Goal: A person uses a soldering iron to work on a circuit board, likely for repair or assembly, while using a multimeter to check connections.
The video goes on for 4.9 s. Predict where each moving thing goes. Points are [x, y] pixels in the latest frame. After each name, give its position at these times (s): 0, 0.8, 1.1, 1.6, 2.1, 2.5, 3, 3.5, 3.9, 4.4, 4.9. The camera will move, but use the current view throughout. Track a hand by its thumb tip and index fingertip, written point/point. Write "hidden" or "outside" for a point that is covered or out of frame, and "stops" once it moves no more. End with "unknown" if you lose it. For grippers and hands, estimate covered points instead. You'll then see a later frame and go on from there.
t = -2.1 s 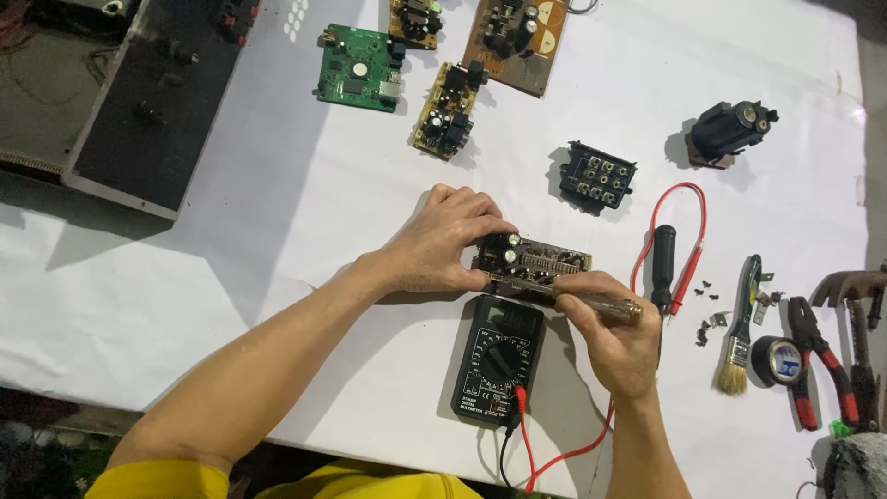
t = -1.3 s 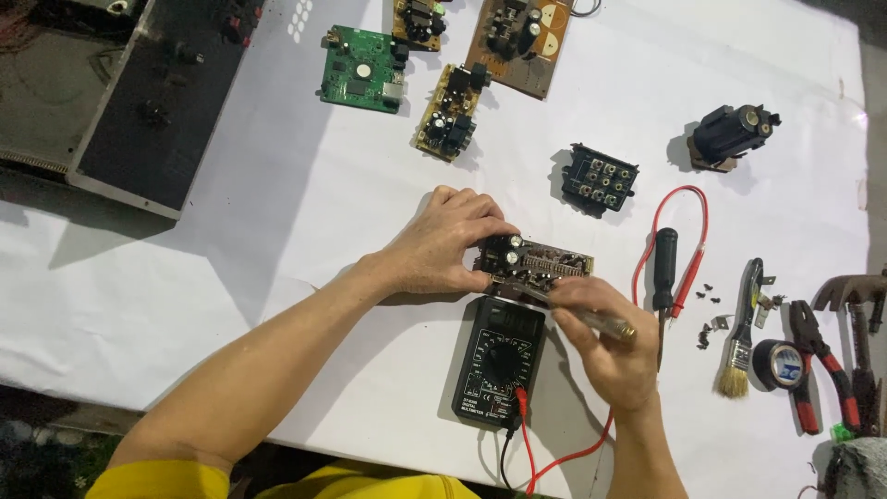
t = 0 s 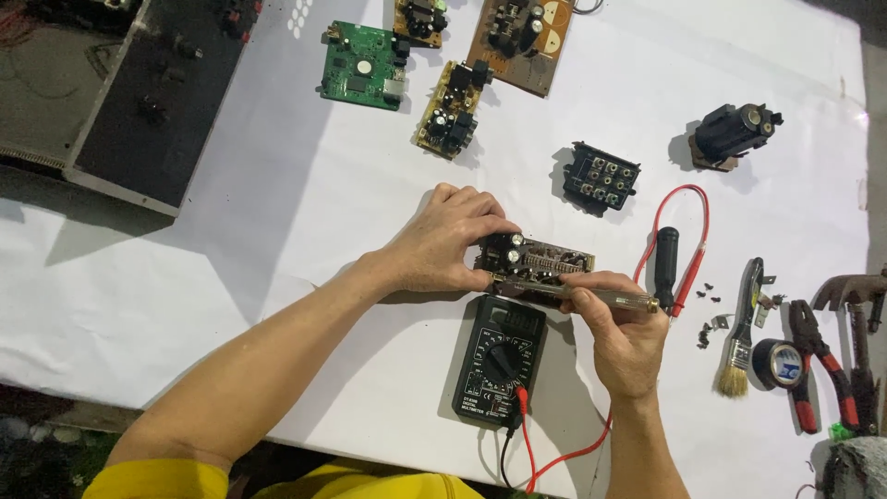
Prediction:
slim clear-handled tester screwdriver: [579, 294] [576, 293] [576, 293] [574, 291] [574, 290] [586, 287] [573, 290] [562, 292] [567, 284] stops
right hand: [575, 290]/[571, 280] [566, 291]/[565, 280] [566, 290]/[566, 281] [566, 290]/[565, 279] [565, 289]/[566, 281] [595, 280]/[581, 274] [576, 284]/[565, 277] [551, 291]/[547, 280] [566, 282]/[558, 273] stops

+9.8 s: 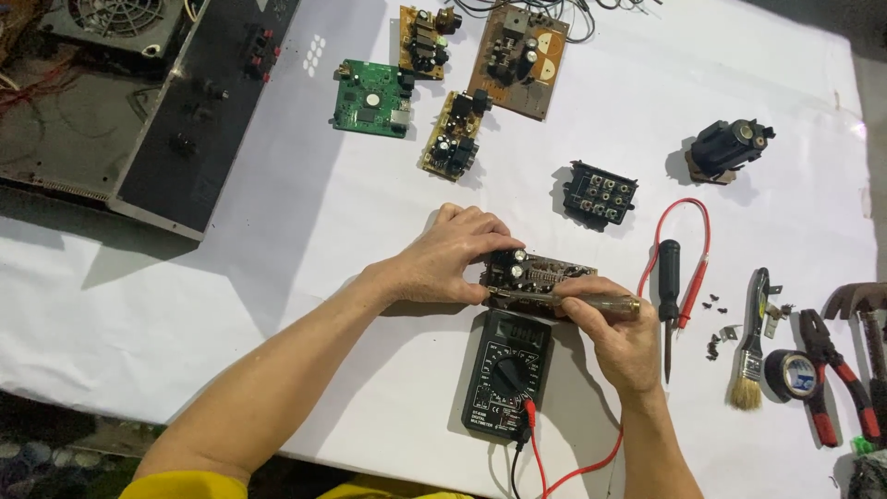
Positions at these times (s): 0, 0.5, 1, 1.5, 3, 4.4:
slim clear-handled tester screwdriver: [568, 299] [567, 300] [711, 415] hidden [567, 293] [564, 295]
right hand: [564, 300]/[560, 289] [558, 302]/[556, 290] [644, 349]/[623, 335] [727, 384]/[716, 371] [567, 289]/[560, 285] [552, 290]/[551, 286]

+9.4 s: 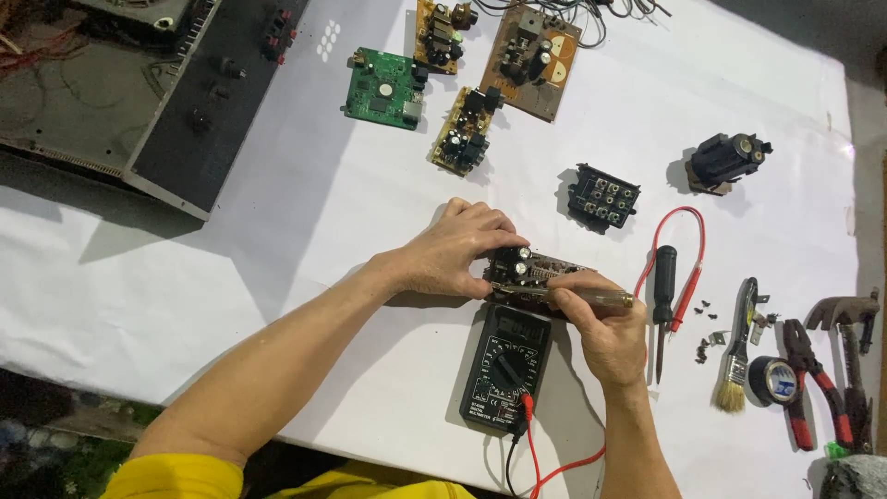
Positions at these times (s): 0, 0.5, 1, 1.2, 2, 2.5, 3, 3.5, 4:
slim clear-handled tester screwdriver: [567, 294] [570, 289] [572, 290] [572, 292] [567, 298] [578, 288] [601, 286] [600, 289] [584, 292]
left hand: [482, 288]/[519, 248] [483, 287]/[519, 247] [483, 288]/[520, 248] [483, 287]/[520, 247] [482, 287]/[519, 247] [484, 287]/[520, 247] [494, 295]/[522, 244] [513, 296]/[525, 246] [497, 280]/[496, 252]
right hand: [553, 291]/[550, 285] [559, 286]/[556, 278] [564, 288]/[564, 281] [561, 289]/[561, 281] [555, 294]/[553, 287] [568, 281]/[564, 279] [601, 275]/[587, 276] [600, 272]/[589, 276] [586, 288]/[580, 275]

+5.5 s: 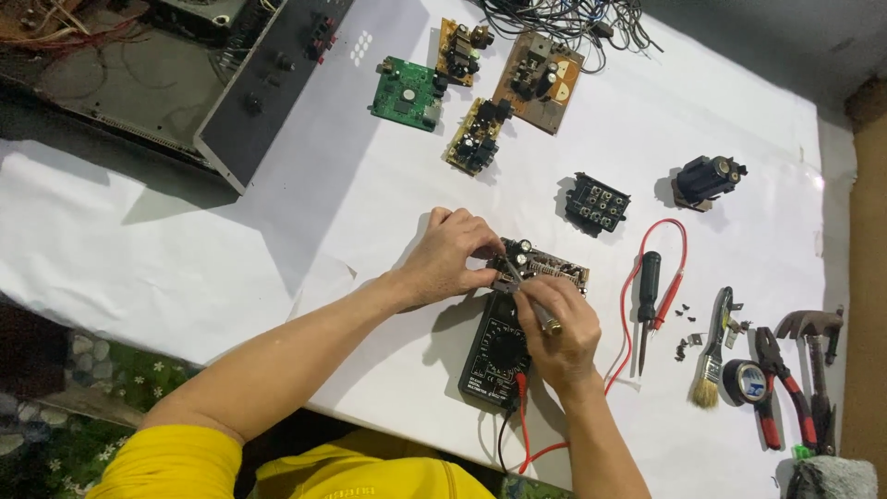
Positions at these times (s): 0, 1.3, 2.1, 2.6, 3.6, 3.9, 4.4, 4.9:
slim clear-handled tester screwdriver: [528, 292] [524, 296] [547, 289] [535, 292] [545, 287] stops
right hand: [517, 290]/[518, 283] [512, 292]/[511, 286] [535, 285]/[542, 280] [520, 288]/[525, 284] [530, 282]/[538, 278] stops

